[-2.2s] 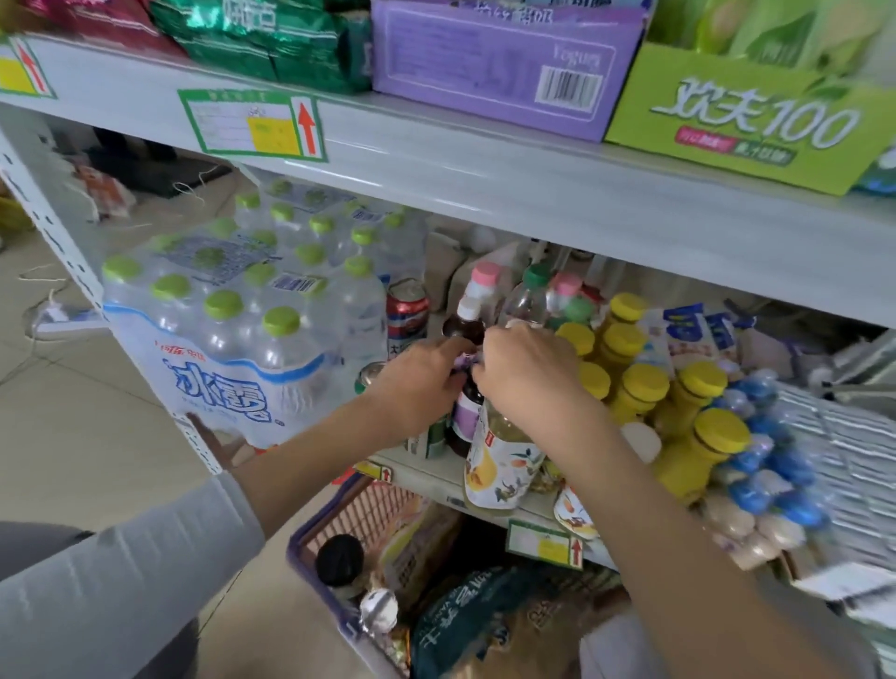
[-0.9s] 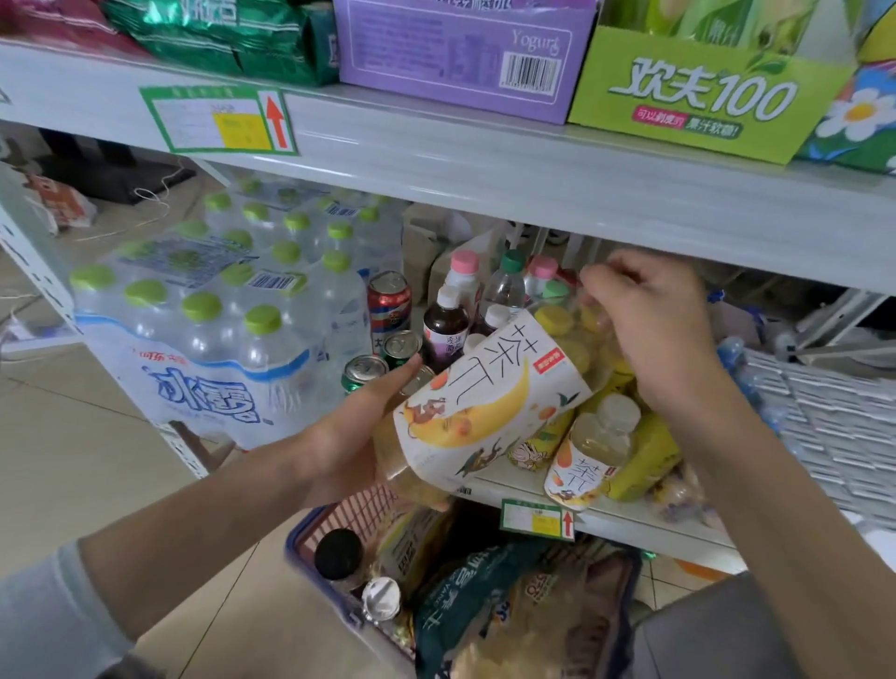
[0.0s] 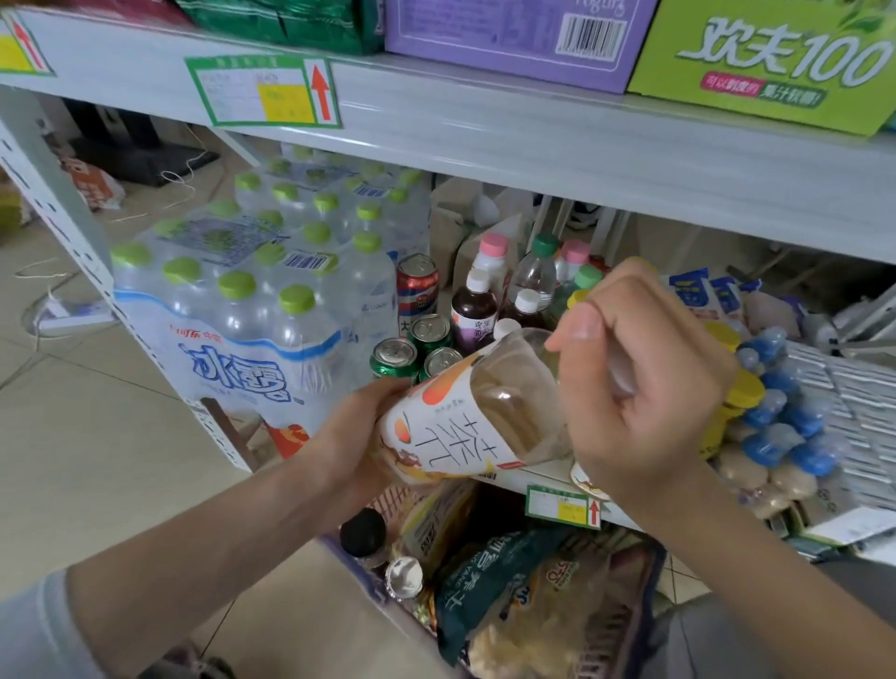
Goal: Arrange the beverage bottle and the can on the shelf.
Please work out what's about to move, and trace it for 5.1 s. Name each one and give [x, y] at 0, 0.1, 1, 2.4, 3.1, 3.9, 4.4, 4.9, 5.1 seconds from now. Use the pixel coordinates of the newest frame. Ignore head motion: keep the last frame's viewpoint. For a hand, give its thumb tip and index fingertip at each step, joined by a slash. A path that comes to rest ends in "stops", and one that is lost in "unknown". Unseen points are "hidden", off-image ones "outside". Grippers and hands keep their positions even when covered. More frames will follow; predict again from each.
peach tea bottle with white and orange label: [479, 412] [479, 423] hidden [386, 482] stops
dark grape drink bottle with purple label: [505, 333] [505, 333] [505, 333] [479, 395] [502, 404] [483, 454] [494, 407] [500, 400] [500, 400]
left hand: [407, 385]/[441, 411] [412, 396]/[438, 422] [388, 463]/[394, 472] [431, 357]/[432, 366] [539, 381]/[541, 372] unknown
right hand: [591, 294]/[566, 353] [581, 301]/[564, 361] [357, 492]/[369, 498] [496, 352]/[496, 320] [536, 281]/[567, 329] [469, 356]/[525, 385] [500, 357]/[524, 344] [499, 324]/[515, 300] [518, 305]/[526, 281]

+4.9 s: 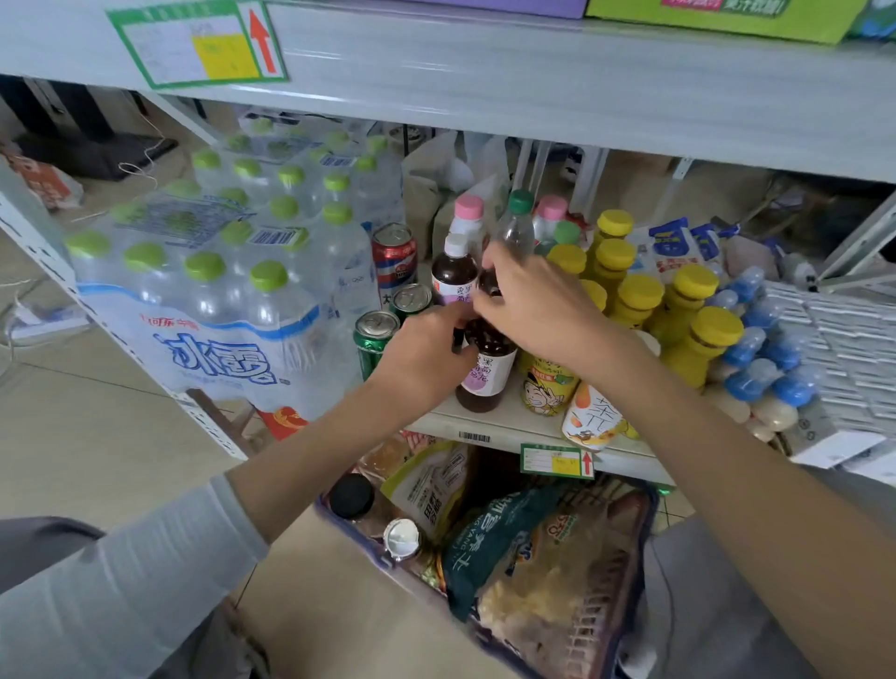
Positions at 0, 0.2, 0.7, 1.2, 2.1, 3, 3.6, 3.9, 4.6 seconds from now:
dark grape drink bottle with purple label: hidden hidden hidden [493, 270] [481, 264] [454, 263] [472, 236] [495, 229] [493, 276]
left hand: [468, 346]/[481, 311] [471, 343]/[481, 306] [469, 345]/[474, 307] [469, 341]/[476, 308] [397, 275]/[454, 294] [376, 255]/[386, 248] [408, 247]/[405, 248] [467, 261]/[474, 244] [494, 368]/[513, 317]
right hand: [478, 285]/[492, 260] [497, 266]/[502, 241] [504, 282]/[502, 244] [519, 201]/[535, 205] [578, 194]/[552, 217] [535, 223]/[519, 223] [531, 189]/[545, 191] [539, 194]/[542, 186] [500, 240]/[498, 242]

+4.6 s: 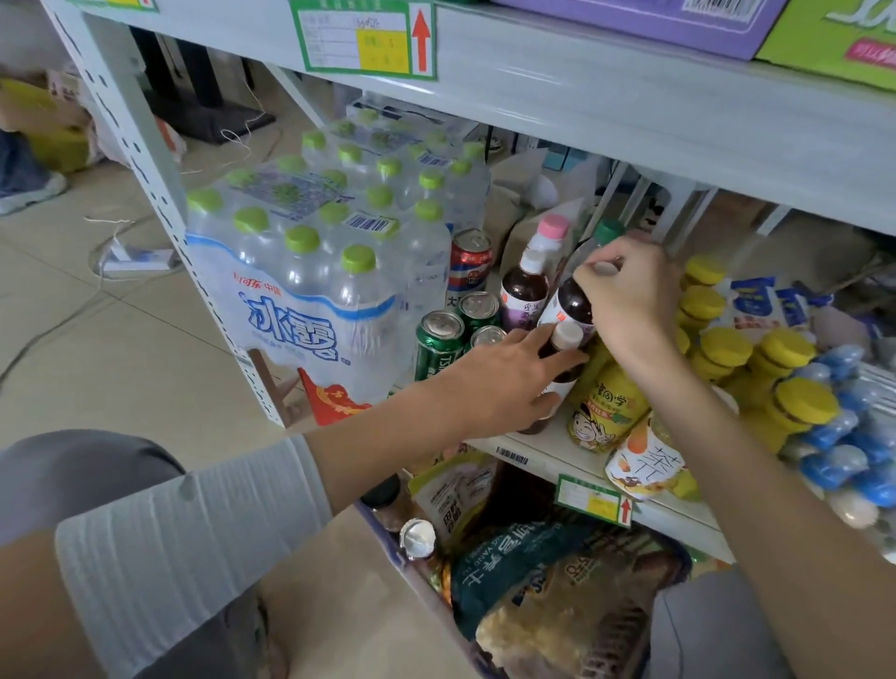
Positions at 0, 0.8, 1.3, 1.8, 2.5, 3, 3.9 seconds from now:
dark grape drink bottle with purple label: [573, 301] hidden hidden [559, 318] stops
dark grape drink bottle with purple label: [524, 294] [524, 294] [510, 300] [519, 282] [551, 242] [538, 245] [566, 291]
left hand: [556, 393]/[585, 345] [545, 387]/[577, 344] [544, 387]/[577, 344] [544, 382]/[580, 342] [511, 308]/[522, 298] [438, 228]/[489, 275] [463, 249]/[491, 311]
right hand: [588, 266]/[585, 267] [541, 269]/[549, 249] [521, 279]/[528, 267] [530, 236]/[545, 233] [601, 191]/[606, 202] [615, 192]/[603, 209] [648, 238]/[623, 268]

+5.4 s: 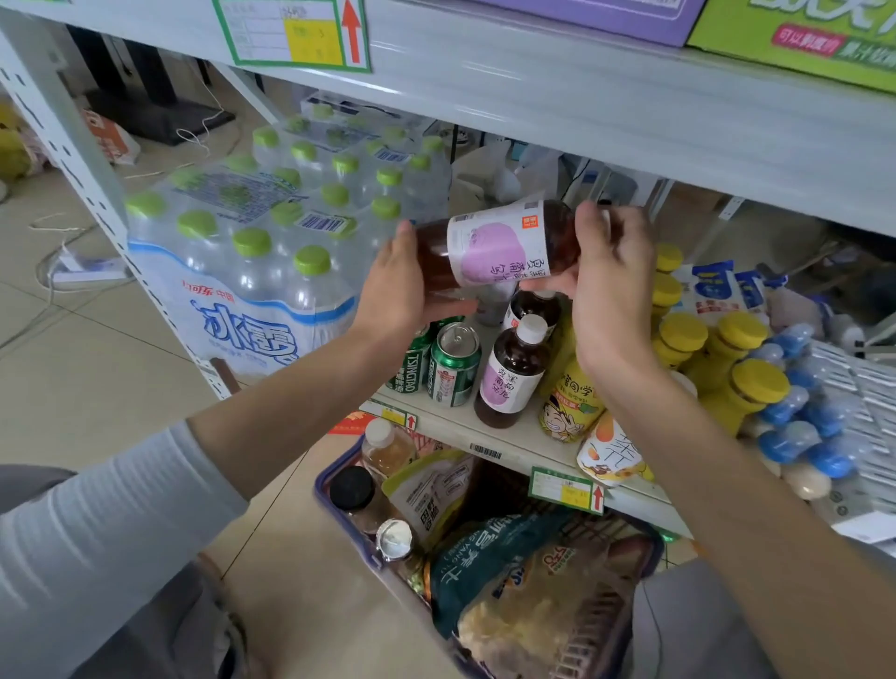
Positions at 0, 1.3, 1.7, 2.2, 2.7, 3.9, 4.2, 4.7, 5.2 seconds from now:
dark grape drink bottle with purple label: [497, 245] [481, 294] [486, 295] stops
white AD milk bottle with pink cap: [507, 220] [507, 220] [507, 220] [489, 244] [506, 186] [545, 262] [507, 290] [508, 257] [511, 200]
left hand: [414, 234]/[439, 242] [455, 373]/[472, 334] [458, 375]/[471, 336] [483, 341]/[476, 306] [440, 204]/[459, 247] [548, 290]/[513, 263] [511, 252]/[513, 325] [449, 235]/[492, 277] [467, 333]/[473, 335]
right hand: [587, 207]/[586, 219] [479, 251]/[501, 236] [491, 241]/[511, 232] [498, 223]/[508, 219] [587, 156]/[592, 148] [609, 201]/[608, 228] [588, 191]/[580, 222] [588, 174]/[584, 198] [551, 162]/[552, 187]

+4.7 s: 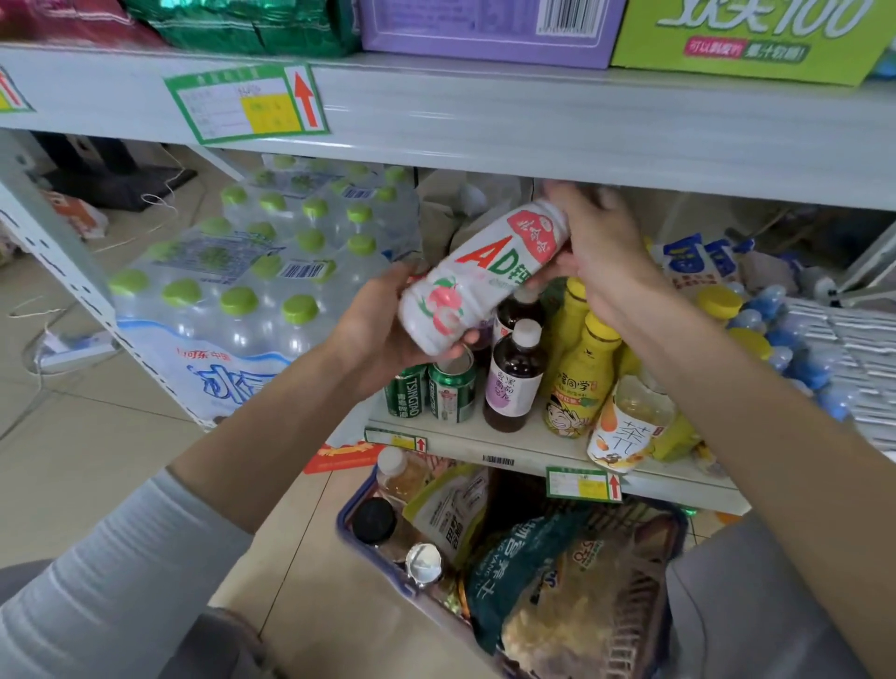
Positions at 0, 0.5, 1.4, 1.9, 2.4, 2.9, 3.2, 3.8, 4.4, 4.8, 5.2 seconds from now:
white AD milk bottle with pink cap: [486, 274] [480, 218] [471, 254] [477, 244] stops
clear water bottle with green cap and label: [516, 241] [516, 241] [518, 254] [520, 260] [520, 250] [540, 230] [553, 241] [593, 289] [628, 269] [545, 264] [563, 219]
left hand: [426, 263]/[474, 294] [460, 350]/[466, 352] [478, 365]/[470, 352] [481, 372]/[472, 351] [473, 351]/[468, 353] [432, 287]/[435, 296] [413, 261]/[447, 295] [464, 276]/[487, 313] [559, 325]/[540, 264] [482, 317]/[469, 243] [449, 259]/[451, 241]
right hand: [546, 186]/[547, 207] [510, 177]/[515, 199] [506, 254]/[475, 230] [528, 243]/[543, 218] [540, 200]/[563, 195] [656, 175]/[656, 172] [671, 199]/[681, 205] [661, 233]/[652, 253] [705, 186]/[696, 189] [636, 233]/[628, 225] [646, 187]/[646, 161]

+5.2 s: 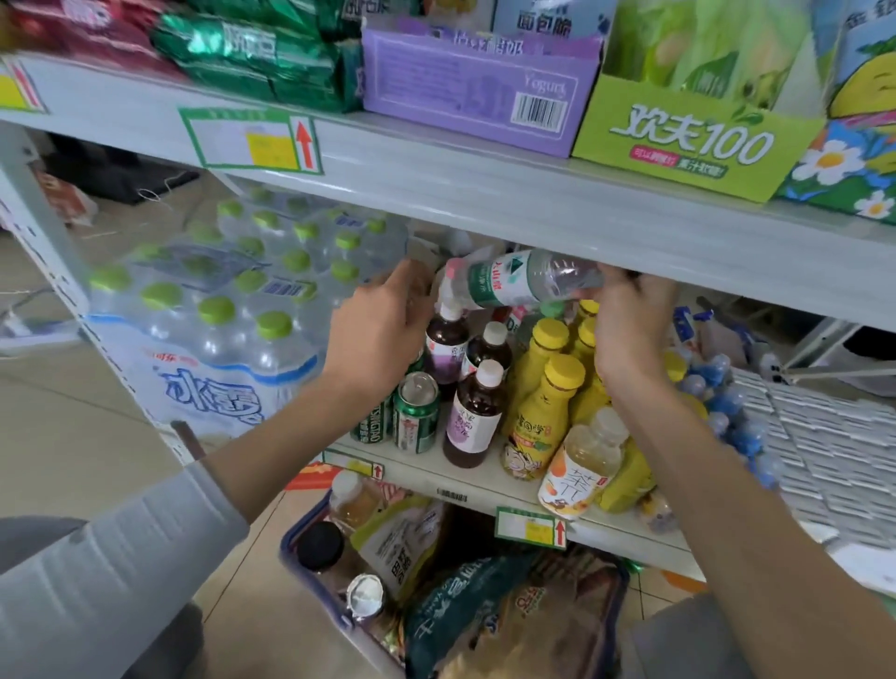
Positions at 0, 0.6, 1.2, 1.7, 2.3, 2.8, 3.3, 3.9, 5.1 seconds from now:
clear water bottle with green cap and label: [521, 279] [495, 295] [503, 297] stops
white AD milk bottle with pink cap: hidden hidden hidden hidden [531, 284] [537, 283] [608, 278] [527, 335] [508, 336]
left hand: [423, 298]/[427, 282] [441, 378]/[439, 379] [449, 395]/[441, 387] [451, 395]/[443, 390] [449, 394]/[443, 383] [447, 397]/[444, 386] [444, 374]/[443, 372] [434, 292]/[494, 332] [438, 326]/[467, 361]
right hand: [603, 258]/[603, 236] [500, 259]/[518, 245] [536, 275]/[524, 282] [535, 298]/[537, 274] [532, 297]/[533, 287] [567, 258]/[562, 268] [653, 299]/[648, 299] [620, 295]/[608, 316] [576, 276]/[573, 299]

